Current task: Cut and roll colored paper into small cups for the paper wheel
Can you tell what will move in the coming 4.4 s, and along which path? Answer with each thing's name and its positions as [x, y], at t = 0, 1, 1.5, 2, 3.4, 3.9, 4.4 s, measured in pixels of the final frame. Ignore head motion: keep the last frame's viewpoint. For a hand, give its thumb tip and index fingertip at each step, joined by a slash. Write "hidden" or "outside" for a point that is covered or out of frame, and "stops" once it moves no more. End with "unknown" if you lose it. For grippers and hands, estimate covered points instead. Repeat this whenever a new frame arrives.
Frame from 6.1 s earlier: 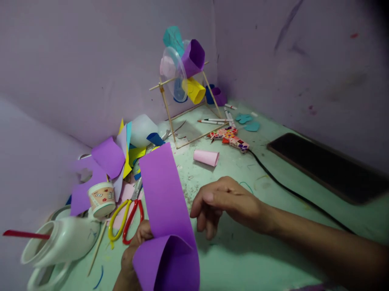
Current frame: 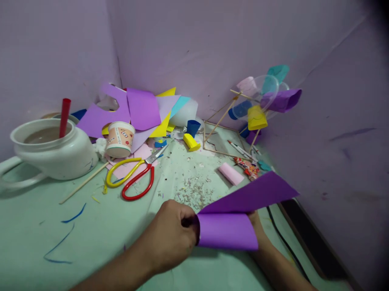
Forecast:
purple paper strip: [237, 214] [191, 180] [171, 160] [178, 160] [221, 195] [215, 191] [217, 195]
left hand: [201, 229]/[198, 242] [181, 202]/[171, 199] [172, 185]/[163, 186] [179, 182]/[166, 196] unknown
right hand: [221, 214]/[221, 208] [276, 182]/[237, 193] [254, 189]/[237, 189] [238, 203]/[225, 192] [233, 209]/[234, 215] [261, 186]/[238, 202] [244, 193]/[249, 212]

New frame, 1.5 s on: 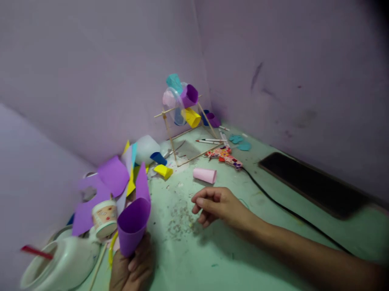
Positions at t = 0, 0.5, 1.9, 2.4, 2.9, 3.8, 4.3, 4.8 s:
purple paper strip: [136, 217] [140, 213] [184, 219] [180, 217] [183, 219] [172, 211] [192, 229] [190, 229]
left hand: [145, 237]/[139, 243] [146, 232]/[143, 251] unknown
right hand: [194, 201]/[194, 203] [187, 223]/[188, 212] [201, 223]/[203, 229] [198, 194]/[196, 216] [194, 206]/[208, 219] [197, 196]/[203, 211] [209, 244]/[215, 245] [224, 265]/[199, 257]

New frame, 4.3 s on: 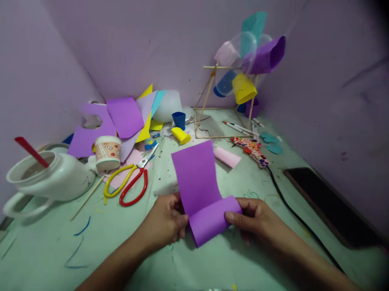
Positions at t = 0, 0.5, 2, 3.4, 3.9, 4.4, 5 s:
purple paper strip: [204, 198] [201, 197] [199, 188] [200, 185] [196, 181] [198, 185] [203, 185]
left hand: [195, 222]/[199, 213] [188, 218]/[191, 219] [183, 220]/[191, 221] [184, 219]/[188, 219] [187, 212]/[187, 207] [190, 216]/[187, 211] [186, 216]/[186, 213]
right hand: [223, 218]/[222, 220] [229, 238]/[205, 224] [210, 218]/[202, 215] [218, 194]/[210, 196] [235, 180]/[208, 179] [227, 209]/[222, 206] [223, 205]/[218, 204]

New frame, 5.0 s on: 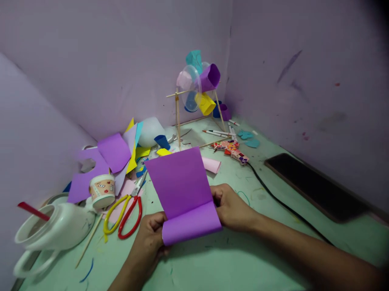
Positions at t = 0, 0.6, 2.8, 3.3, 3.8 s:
purple paper strip: [185, 200] [186, 202] [185, 219] [201, 206] [194, 205]
left hand: [177, 235]/[178, 231] [175, 240]/[176, 239] [174, 254]/[172, 265] [171, 258]/[171, 260] [178, 252]/[179, 256]
right hand: [203, 215]/[196, 215] [204, 207]/[211, 212] unknown

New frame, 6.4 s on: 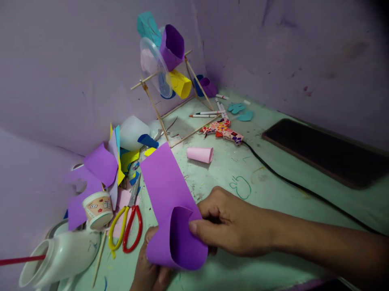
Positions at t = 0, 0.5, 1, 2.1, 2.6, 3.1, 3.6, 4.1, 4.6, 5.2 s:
purple paper strip: [173, 210] [174, 208] [182, 205] [201, 189] [188, 235] [188, 232] [160, 202] hidden hidden [167, 210]
floral-patterned hot glue gun: [222, 131] [222, 131] [222, 131] [222, 131] [222, 131] [222, 131] [222, 131] [222, 131] [216, 132] [229, 139]
left hand: [164, 232]/[165, 238] [158, 234]/[165, 236] [178, 236]/[177, 253] [153, 259]/[169, 257] [167, 267]/[169, 283] [170, 252]/[180, 249] [153, 233]/[153, 243] unknown
right hand: [192, 227]/[209, 249] [194, 225]/[208, 246] [194, 216]/[194, 218] [192, 198]/[186, 179] unknown

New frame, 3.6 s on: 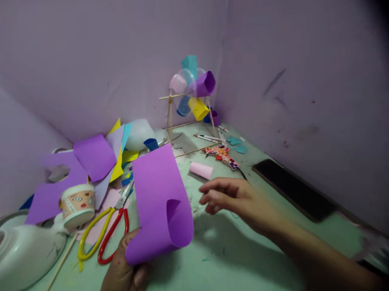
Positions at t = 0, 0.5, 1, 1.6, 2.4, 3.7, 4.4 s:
purple paper strip: [161, 206] hidden hidden [169, 214] [177, 221] [180, 240] [179, 233]
floral-patterned hot glue gun: [222, 155] [222, 155] [220, 154] [246, 160] [200, 225] [198, 220] hidden
right hand: [207, 193]/[202, 193] [252, 150]/[254, 156] [221, 164]/[228, 163] [245, 183]/[240, 176] [207, 243]/[200, 227] [206, 238]/[204, 230] unknown

